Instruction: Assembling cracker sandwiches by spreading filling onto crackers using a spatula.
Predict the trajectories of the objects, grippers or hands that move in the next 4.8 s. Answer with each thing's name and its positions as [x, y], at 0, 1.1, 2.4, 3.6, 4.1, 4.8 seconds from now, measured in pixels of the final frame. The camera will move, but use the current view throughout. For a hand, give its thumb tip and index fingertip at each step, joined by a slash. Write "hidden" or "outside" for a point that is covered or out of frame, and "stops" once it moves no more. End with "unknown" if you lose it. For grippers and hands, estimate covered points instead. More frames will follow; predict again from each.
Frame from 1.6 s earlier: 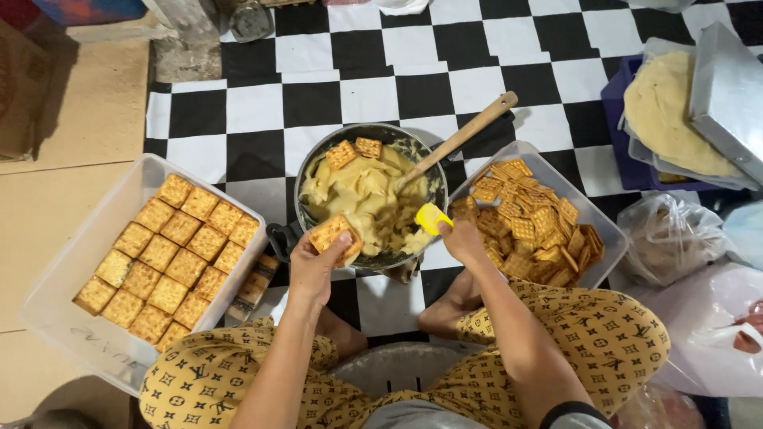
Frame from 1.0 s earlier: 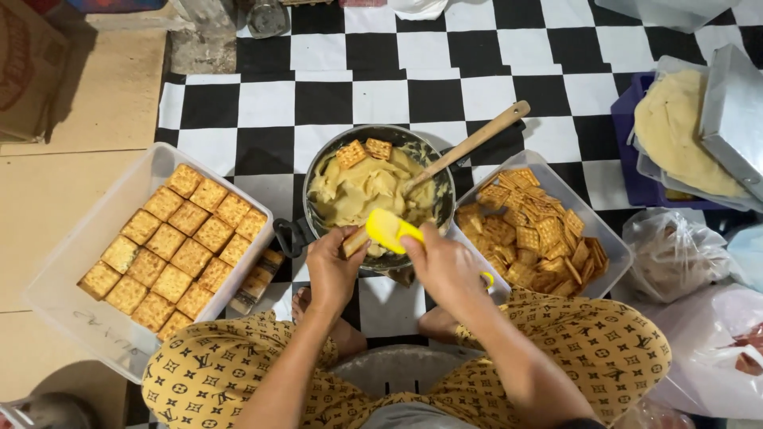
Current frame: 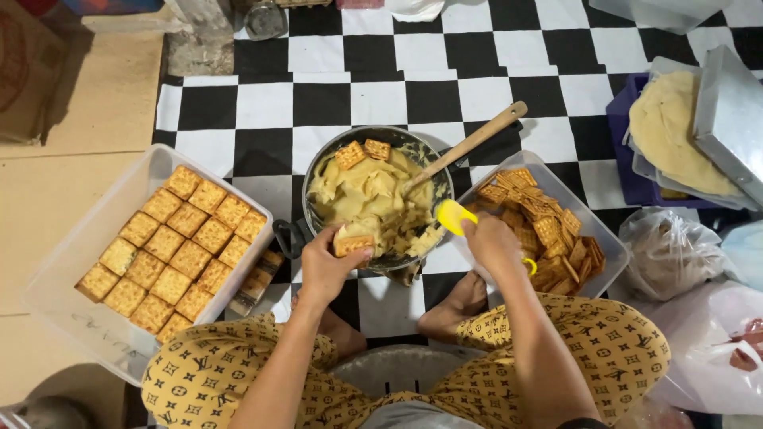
yellow spatula: [461, 220] [444, 217] [405, 237] [467, 220] [396, 240] [473, 223]
left hand: [375, 255]/[349, 231] [374, 243]/[360, 228] [378, 254]/[363, 238] [376, 248]/[362, 237] [372, 251]/[360, 236] [376, 254]/[349, 227]
right hand: [462, 224]/[474, 229] [442, 217]/[454, 227] [408, 241]/[423, 251] [466, 223]/[481, 231] [400, 245]/[416, 249] [475, 228]/[486, 233]

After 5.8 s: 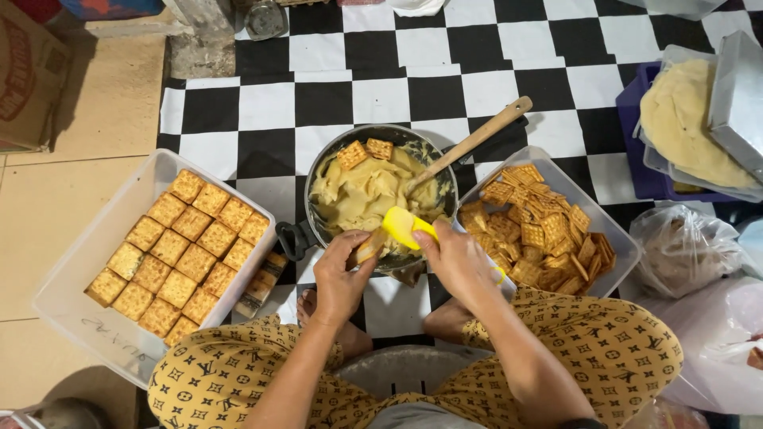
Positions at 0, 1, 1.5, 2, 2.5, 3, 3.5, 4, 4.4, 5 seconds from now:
yellow spatula: [415, 230] [397, 244] [464, 217] [423, 226] [406, 233] [467, 214] [459, 208] [400, 224] [390, 246] [411, 224]
filled cracker sandwich: [370, 247] [360, 253] [357, 240] [363, 242] [364, 245] [354, 240] [334, 240] [332, 248] [323, 256] [369, 269]
left hand: [378, 250]/[368, 235] [375, 255]/[363, 235] [374, 248]/[355, 232] [373, 249]/[362, 231] [375, 250]/[364, 231] [348, 239]/[344, 223] [323, 229]/[334, 228] [342, 240]/[339, 223] [343, 252]/[326, 234] [389, 271]/[369, 247]
right hand: [414, 234]/[432, 240] [402, 248]/[422, 254] [467, 221]/[475, 231] [419, 229]/[437, 227] [406, 237]/[426, 243] [471, 219]/[476, 229] [463, 211]/[473, 221] [408, 246]/[413, 242] [400, 263]/[407, 254] [392, 264]/[412, 233]

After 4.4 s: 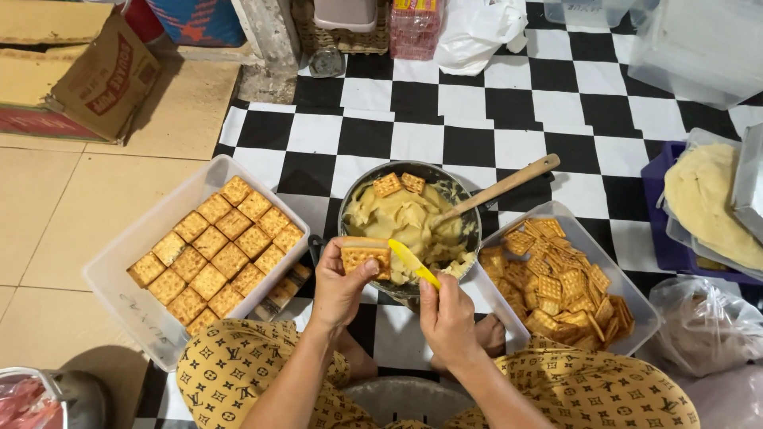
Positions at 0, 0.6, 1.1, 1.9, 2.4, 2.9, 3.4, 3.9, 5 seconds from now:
yellow spatula: [417, 267] [438, 251] [458, 250] [450, 249] [464, 245] [483, 248] [563, 245] [470, 266] [390, 274]
filled cracker sandwich: [365, 259] [399, 281] [416, 273] [175, 223] [198, 196] [211, 196] stops
square cracker: [386, 185] [386, 185] [386, 185] [386, 185] [386, 185] [386, 185] [371, 191] [348, 166] [317, 246]
left hand: [373, 266]/[360, 247] [412, 293]/[395, 268] [397, 284]/[392, 264] [185, 221]/[189, 224] [209, 198]/[208, 204] [211, 204]/[210, 210] [372, 197]/[360, 190] [341, 166]/[340, 167] [289, 251]/[295, 247]
right hand: [425, 284]/[432, 277] [416, 285]/[437, 260] [429, 274]/[449, 253] [442, 267]/[445, 262] [460, 266]/[457, 266] [480, 278]/[485, 261] [545, 283]/[549, 259] [481, 271]/[491, 273] [398, 273]/[399, 279]

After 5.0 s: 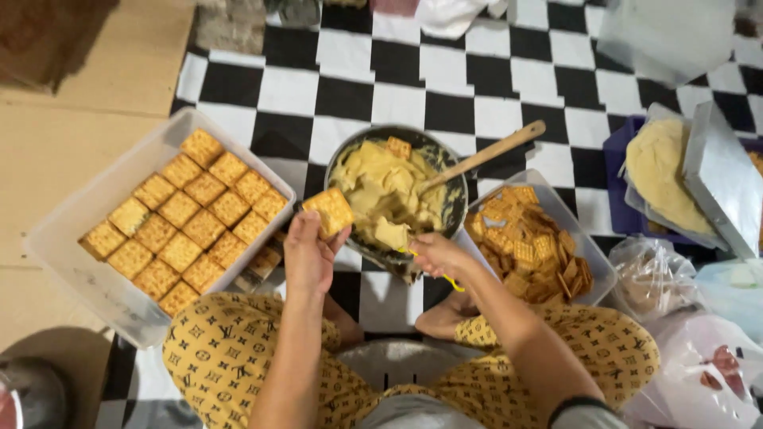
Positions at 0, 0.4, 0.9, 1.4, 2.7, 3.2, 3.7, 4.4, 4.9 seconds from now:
yellow spatula: [403, 242] [445, 222] [416, 245] [439, 249] [430, 254] [420, 229] [403, 223] [406, 216] [406, 216]
square cracker: [328, 212] [396, 229] [393, 245] [388, 244] [374, 230] [374, 231] [335, 220] [336, 229] [353, 225]
square cracker: [398, 148] [398, 148] [398, 148] [398, 148] [398, 148] [398, 148] [398, 148] [393, 147] [374, 224]
left hand: [308, 215]/[313, 211] [376, 228]/[385, 223] [372, 235]/[381, 227] [371, 236]/[382, 228] [356, 221]/[367, 212] [356, 224]/[367, 215] [311, 219]/[322, 207] [305, 218]/[320, 209] [306, 214]/[346, 208]
right hand: [413, 241]/[411, 247] [438, 233]/[432, 238] [432, 249]/[422, 236] [453, 254]/[442, 243] [444, 255]/[439, 243] [432, 240]/[429, 233] [417, 226]/[413, 215] [401, 149]/[410, 153] [384, 225]/[394, 219]

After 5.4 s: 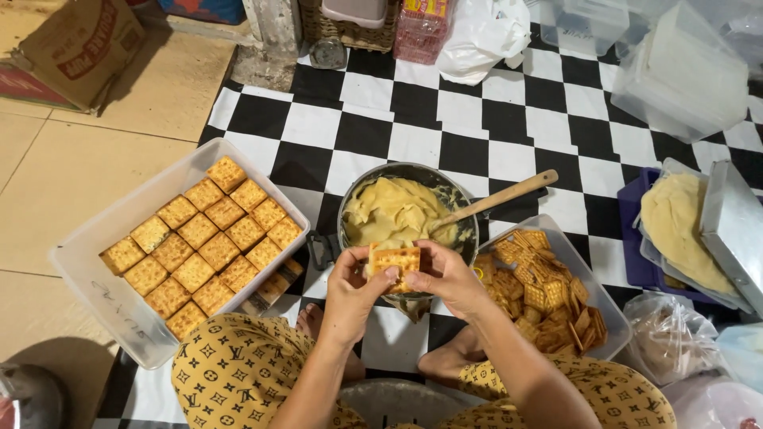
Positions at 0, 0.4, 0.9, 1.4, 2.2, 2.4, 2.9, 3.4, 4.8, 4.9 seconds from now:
yellow spatula: [420, 251] [420, 251] [420, 251] [420, 251] [423, 254] [416, 257] [452, 251] [427, 273] [437, 268] [440, 266]
square cracker: [397, 268] [402, 273] [407, 276] [409, 275] [381, 257] [382, 262] [390, 262] [400, 268] [408, 264] [410, 267]
left hand: [395, 270]/[376, 254] [403, 282]/[387, 258] [402, 283]/[388, 263] [403, 279]/[389, 265] [388, 258]/[373, 258] [395, 264]/[376, 263] [397, 271]/[385, 248] [401, 278]/[398, 256] [406, 284]/[398, 253] [406, 282]/[399, 261]
right hand: [405, 278]/[410, 250] [400, 287]/[412, 258] [404, 290]/[413, 264] [406, 286]/[415, 263] [443, 256]/[441, 247] [439, 268]/[434, 246] [460, 265]/[455, 262] [439, 278]/[445, 288] [444, 272]/[449, 285] [447, 273]/[452, 284]

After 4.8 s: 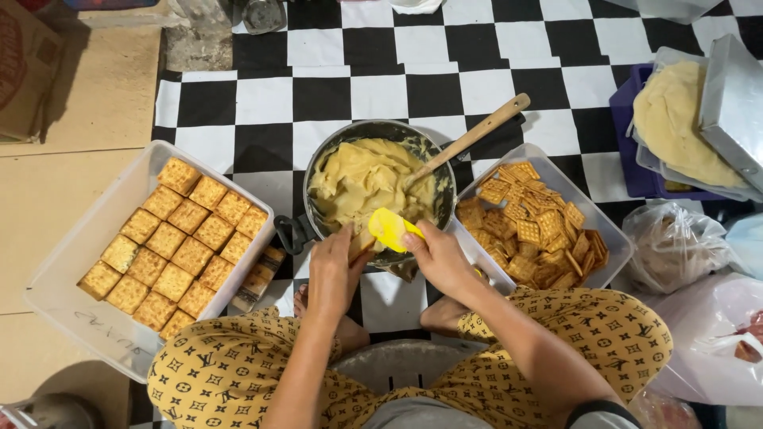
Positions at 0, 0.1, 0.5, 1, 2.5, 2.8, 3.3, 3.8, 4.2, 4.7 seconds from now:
yellow spatula: [398, 231] [399, 230] [402, 229] [400, 232] [401, 236] [411, 228] [446, 220] [416, 221] [407, 232] [446, 218]
square cracker: [361, 241] [364, 244] [365, 242] [365, 245] [365, 249] [373, 247] [360, 233] [377, 243] [374, 244] [367, 233]
left hand: [371, 255]/[354, 226] [371, 252]/[358, 234] [367, 252]/[358, 234] [375, 244]/[363, 231] [380, 248]/[367, 232] [386, 248]/[371, 234] [375, 239]/[354, 226] [387, 250]/[371, 232] [387, 246]/[374, 227] [380, 235]/[365, 227]
right hand: [404, 235]/[416, 245] [407, 236]/[418, 245] [409, 235]/[420, 243] [410, 235]/[419, 248] [412, 239]/[424, 250] [422, 233]/[433, 242] [454, 225]/[461, 233] [423, 228]/[432, 236] [415, 235]/[425, 245] [452, 222]/[458, 228]

